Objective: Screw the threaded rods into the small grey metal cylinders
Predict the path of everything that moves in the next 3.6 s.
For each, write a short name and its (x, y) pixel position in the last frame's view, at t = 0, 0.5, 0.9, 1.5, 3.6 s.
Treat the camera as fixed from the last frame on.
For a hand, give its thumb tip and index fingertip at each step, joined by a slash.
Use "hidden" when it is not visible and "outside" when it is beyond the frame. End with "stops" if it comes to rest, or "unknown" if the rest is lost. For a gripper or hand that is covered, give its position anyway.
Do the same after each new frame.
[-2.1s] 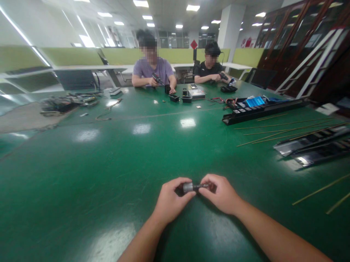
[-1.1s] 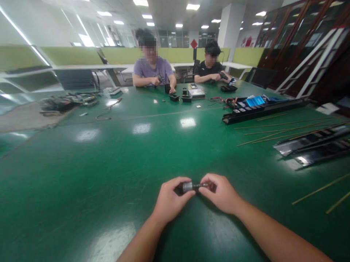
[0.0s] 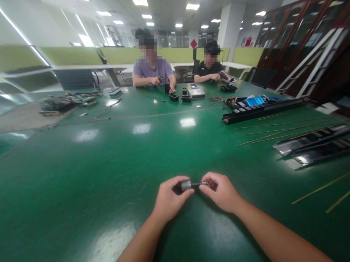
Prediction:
left hand: (191, 190)/(190, 181) (191, 189)/(190, 180) (190, 189)/(189, 180) (189, 185)/(187, 178) (202, 245)/(209, 229)
right hand: (201, 187)/(202, 186) (202, 186)/(203, 185) (203, 185)/(204, 185) (207, 176)/(209, 185) (212, 256)/(199, 240)

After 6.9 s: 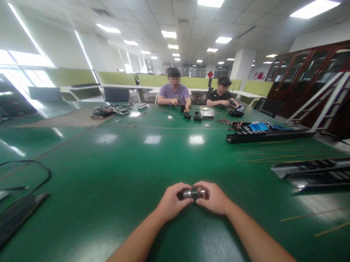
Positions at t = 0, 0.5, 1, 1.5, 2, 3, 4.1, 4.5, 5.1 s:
right hand: (198, 203)/(193, 189) (198, 201)/(193, 195) (197, 201)/(193, 197) (197, 201)/(193, 197) (196, 201)/(194, 198) (197, 201)/(195, 199) (197, 200)/(197, 199) (198, 199)/(197, 198) (199, 198)/(198, 197)

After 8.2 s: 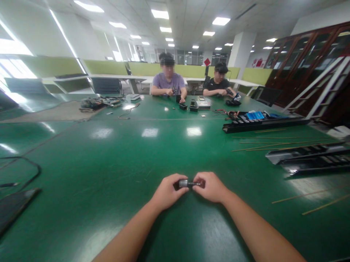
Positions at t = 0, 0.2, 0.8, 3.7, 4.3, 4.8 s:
small grey metal cylinder with threaded rod: (183, 183) (183, 183) (182, 183) (62, 234) (97, 207) (114, 195)
right hand: (195, 188)/(195, 186) (196, 187)/(195, 186) (197, 186)/(198, 184) (196, 215)/(184, 201) (197, 218)/(184, 202) (197, 177)/(194, 170)

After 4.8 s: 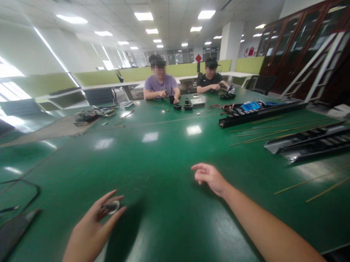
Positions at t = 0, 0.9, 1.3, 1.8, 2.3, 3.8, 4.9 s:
small grey metal cylinder with threaded rod: (112, 207) (181, 181) stops
left hand: (133, 201)/(127, 187) (185, 185)/(185, 175) (186, 185)/(185, 179) stops
right hand: (194, 178)/(192, 171) (194, 186)/(189, 178) (191, 185)/(187, 180) (192, 185)/(188, 182) (192, 185)/(189, 183) (191, 185)/(190, 184) (189, 183)/(191, 183)

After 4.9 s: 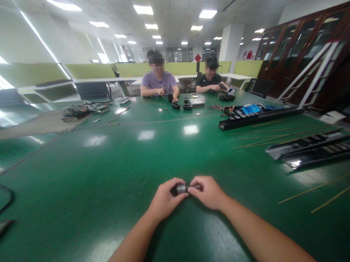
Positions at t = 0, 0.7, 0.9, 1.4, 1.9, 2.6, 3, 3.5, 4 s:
right hand: (189, 190)/(191, 191) (190, 191)/(191, 189) (191, 191)/(191, 189) (191, 190)/(192, 189) (193, 191)/(193, 189) (193, 188)/(194, 188) (195, 188)/(194, 187) (197, 186)/(197, 185) (199, 177)/(202, 182)

